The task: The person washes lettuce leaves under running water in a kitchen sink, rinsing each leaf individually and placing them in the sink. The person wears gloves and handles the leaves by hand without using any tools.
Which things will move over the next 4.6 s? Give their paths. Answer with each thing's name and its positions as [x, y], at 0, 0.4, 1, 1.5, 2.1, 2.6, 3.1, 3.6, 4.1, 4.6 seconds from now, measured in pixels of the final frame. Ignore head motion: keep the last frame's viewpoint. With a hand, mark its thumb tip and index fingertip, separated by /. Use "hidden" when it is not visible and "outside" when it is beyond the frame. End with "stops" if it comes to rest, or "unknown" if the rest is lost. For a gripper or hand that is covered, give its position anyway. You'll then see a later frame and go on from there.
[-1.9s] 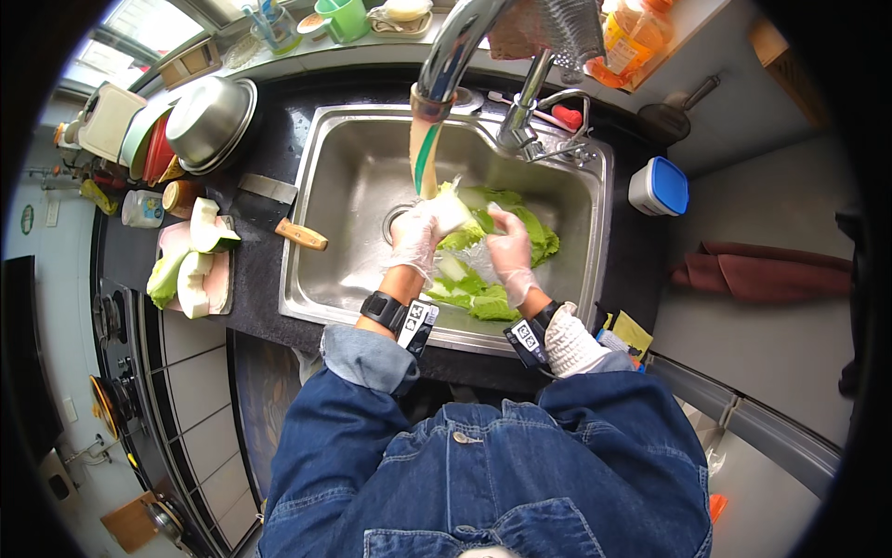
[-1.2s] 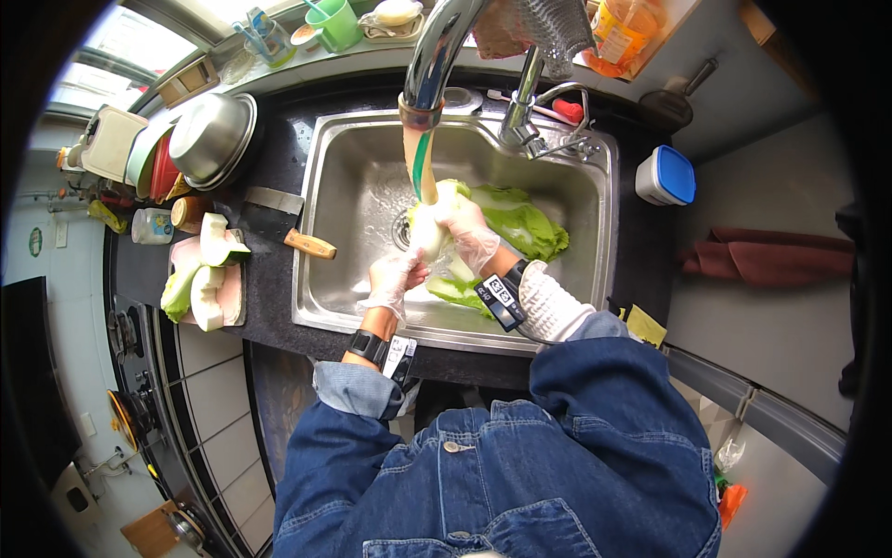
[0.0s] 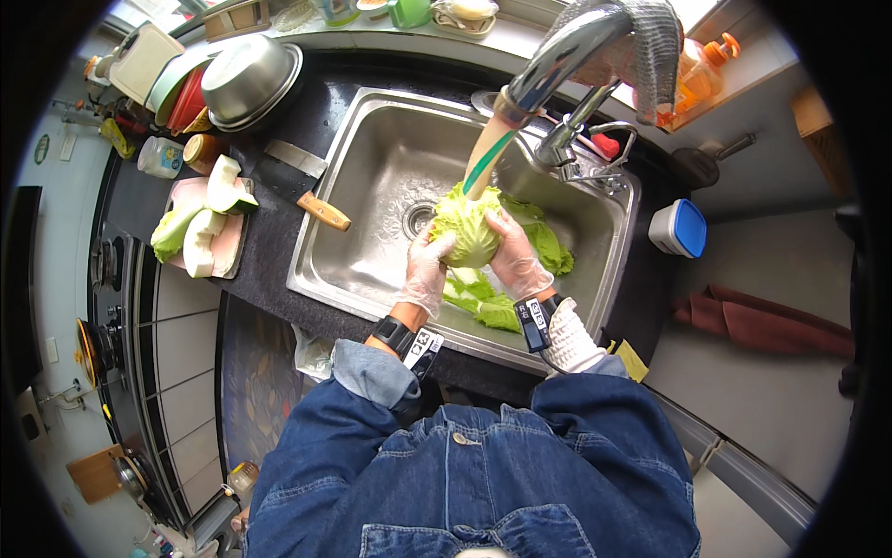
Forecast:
green lettuce leaf: [467, 226] [452, 230] [463, 215] [472, 241] [473, 252] [394, 236] [367, 231] [343, 222] [338, 213] [359, 235]
left hand: [451, 236]/[450, 215] [446, 221]/[452, 213] [448, 193]/[461, 191] [430, 267]/[439, 261] [433, 226]/[439, 222] [405, 214]/[404, 204] [398, 218]/[395, 198] [346, 189]/[343, 170] [324, 193]/[337, 165] [341, 172]/[354, 175]
right hand: [488, 213]/[478, 200] [459, 217]/[453, 205] [503, 229]/[476, 246] [479, 236]/[470, 230] [503, 281]/[494, 256] [425, 287]/[438, 230] [376, 270]/[375, 236] [364, 262]/[371, 218] [389, 262]/[389, 223] [404, 287]/[402, 265]

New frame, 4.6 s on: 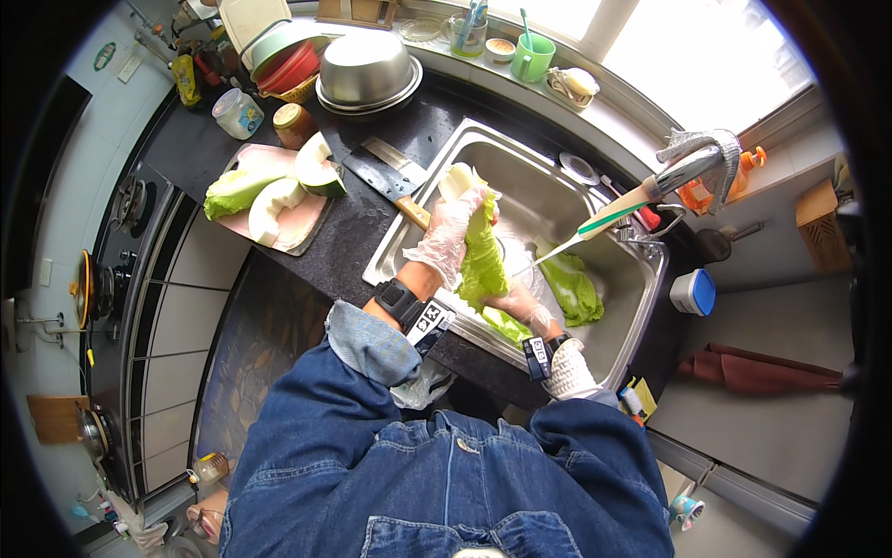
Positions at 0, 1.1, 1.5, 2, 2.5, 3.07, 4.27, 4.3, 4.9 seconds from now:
green lettuce leaf: [481, 244] [510, 264] [525, 274] [510, 251] [515, 253] [502, 273] [486, 243] [485, 243] [507, 266]
left hand: [482, 187]/[488, 193] [540, 255]/[534, 261] [551, 275]/[536, 278] [535, 235]/[533, 237] [541, 239]/[542, 240] [529, 271]/[530, 265] [508, 212]/[510, 215] [506, 212]/[507, 215] [513, 263]/[530, 247]
right hand: [481, 302]/[477, 284] [549, 245]/[556, 246] [567, 268]/[571, 272] [543, 308]/[548, 300] [577, 261]/[576, 238] [551, 264]/[507, 237] [546, 235]/[534, 240] [541, 237]/[530, 242] [572, 280]/[553, 304]

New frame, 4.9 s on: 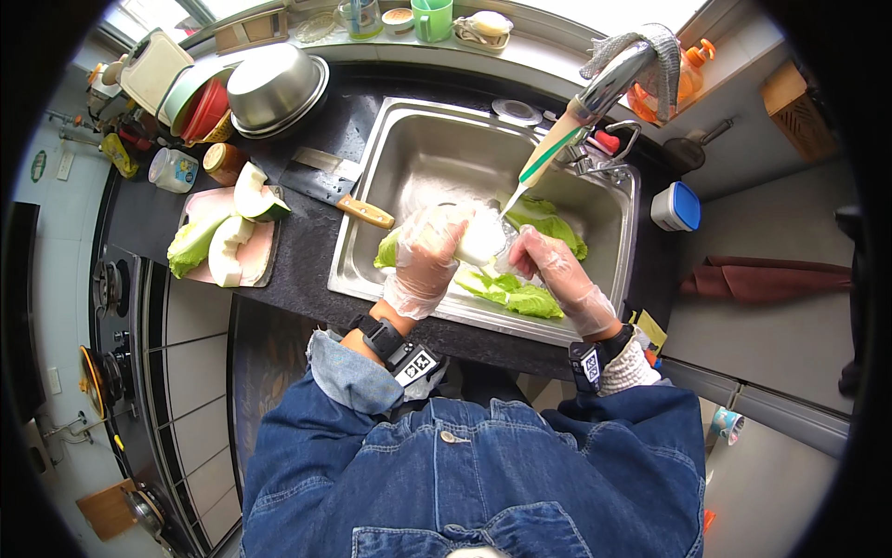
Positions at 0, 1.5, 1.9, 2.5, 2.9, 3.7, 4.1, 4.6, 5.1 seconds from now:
green lettuce leaf: [453, 240] [455, 230] [440, 216] [148, 219] [178, 253] [206, 226] [198, 242] stops
green lettuce leaf: [546, 226] [546, 226] [546, 226] [546, 226] [546, 226] [546, 226] [541, 231] [496, 236] [511, 208]
left hand: [459, 234]/[471, 213] [446, 221]/[455, 203] [442, 203]/[445, 179] [110, 207]/[111, 190] [205, 221]/[200, 207] [216, 190]/[223, 166] [435, 223]/[440, 211] [487, 211]/[494, 210] [506, 220]/[498, 217]
right hand: [526, 235]/[515, 265] [502, 239]/[500, 246] [526, 249]/[514, 249] [529, 269]/[525, 256] [525, 289]/[524, 281] [555, 264]/[561, 258] [567, 233]/[571, 225] [517, 253]/[510, 249] [531, 198]/[514, 194]

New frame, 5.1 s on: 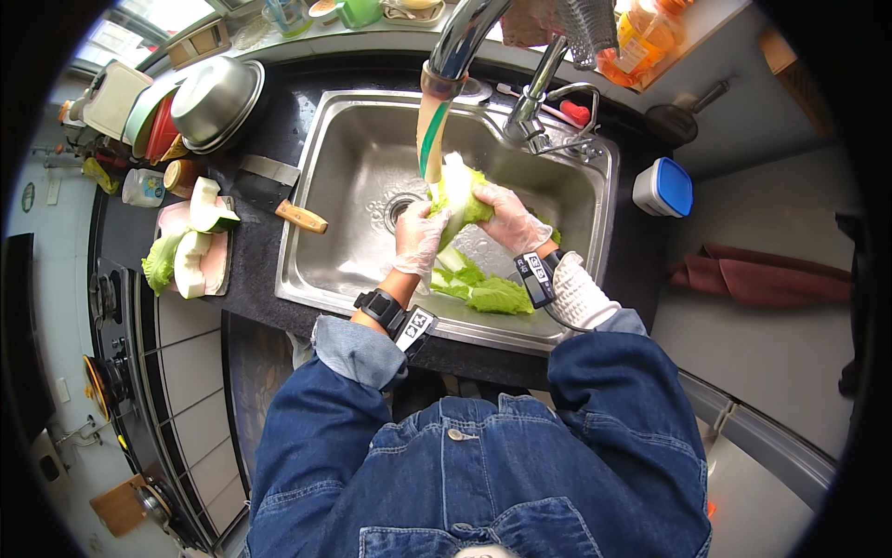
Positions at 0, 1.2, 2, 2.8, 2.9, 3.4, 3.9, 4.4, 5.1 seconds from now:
green lettuce leaf: [459, 198] [452, 236] [463, 227] [447, 220] [450, 220] [450, 233] [441, 238] [449, 235] [430, 216]
left hand: [448, 212]/[443, 209] [447, 222]/[445, 208] [460, 233]/[453, 212] [441, 226]/[442, 208] [440, 227]/[443, 208] [448, 208]/[451, 200] [455, 209]/[462, 204] [454, 200]/[463, 193] [419, 211]/[427, 203]
right hand: [477, 185]/[459, 182] [437, 197]/[435, 195] [459, 181]/[452, 191] [449, 176]/[440, 181] [444, 184]/[441, 174] [443, 190]/[442, 185] [460, 202]/[471, 197] [467, 182]/[465, 196] [432, 190]/[445, 194]

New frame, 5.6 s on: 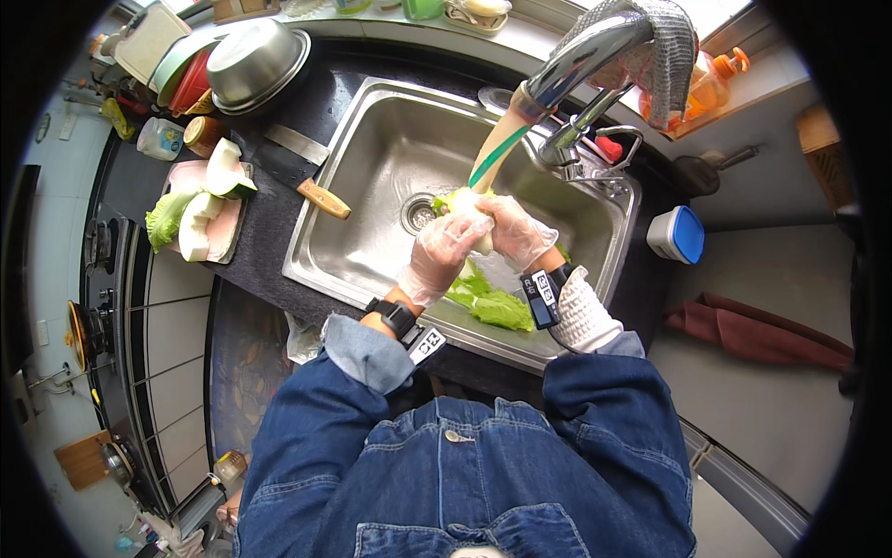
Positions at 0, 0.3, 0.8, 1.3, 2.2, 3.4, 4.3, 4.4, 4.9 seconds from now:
green lettuce leaf: [466, 212] [459, 198] [476, 220] [477, 220] [495, 224] [480, 220] [458, 250] [460, 251] [469, 244]
left hand: [466, 235]/[485, 227] [427, 226]/[438, 224] [469, 213]/[474, 199] [445, 217]/[450, 224] [462, 216]/[470, 207] [435, 212]/[426, 194] [454, 216]/[463, 213] [462, 224]/[471, 220] [481, 249]/[480, 234]
right hand: [475, 199]/[459, 197] [466, 201]/[458, 189] [507, 227]/[486, 225] [491, 211]/[481, 193] [522, 206]/[508, 191] [496, 202]/[478, 186] [481, 241]/[481, 223] [485, 243]/[483, 216] [481, 221]/[485, 225]

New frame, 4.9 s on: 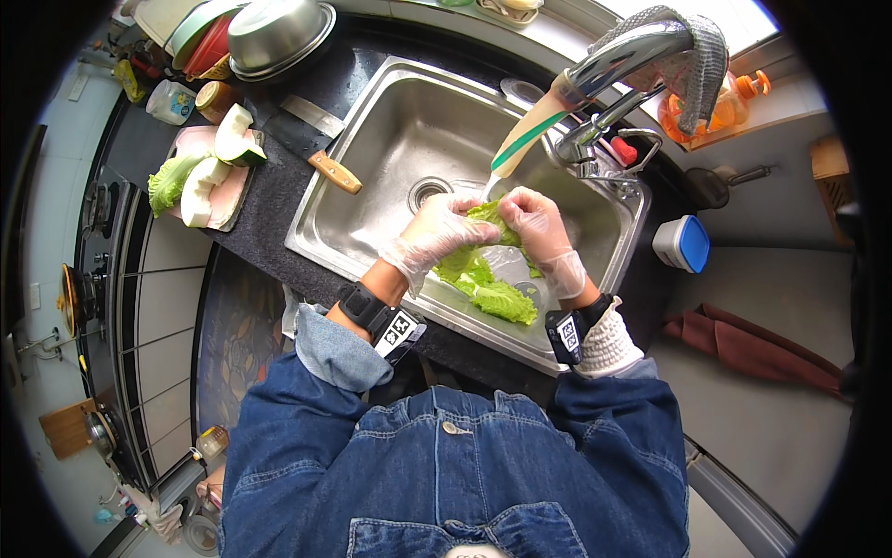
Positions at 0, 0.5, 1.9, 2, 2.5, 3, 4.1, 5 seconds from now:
green lettuce leaf: [482, 229] [457, 231] [459, 229] [460, 229] [442, 231] [442, 220] [450, 227] [240, 174]
left hand: [495, 234]/[494, 219] [476, 226]/[475, 216] [364, 219]/[367, 203] [360, 213]/[364, 196] [352, 188]/[368, 168] [364, 186]/[370, 168] [401, 216]/[431, 215] [204, 177]/[221, 180]
right hand: [496, 207]/[499, 212] [485, 200]/[491, 192] [544, 210]/[528, 189] [560, 214]/[539, 190] [548, 254]/[540, 220] [562, 248]/[548, 237] [493, 251]/[497, 230] [330, 144]/[327, 149]

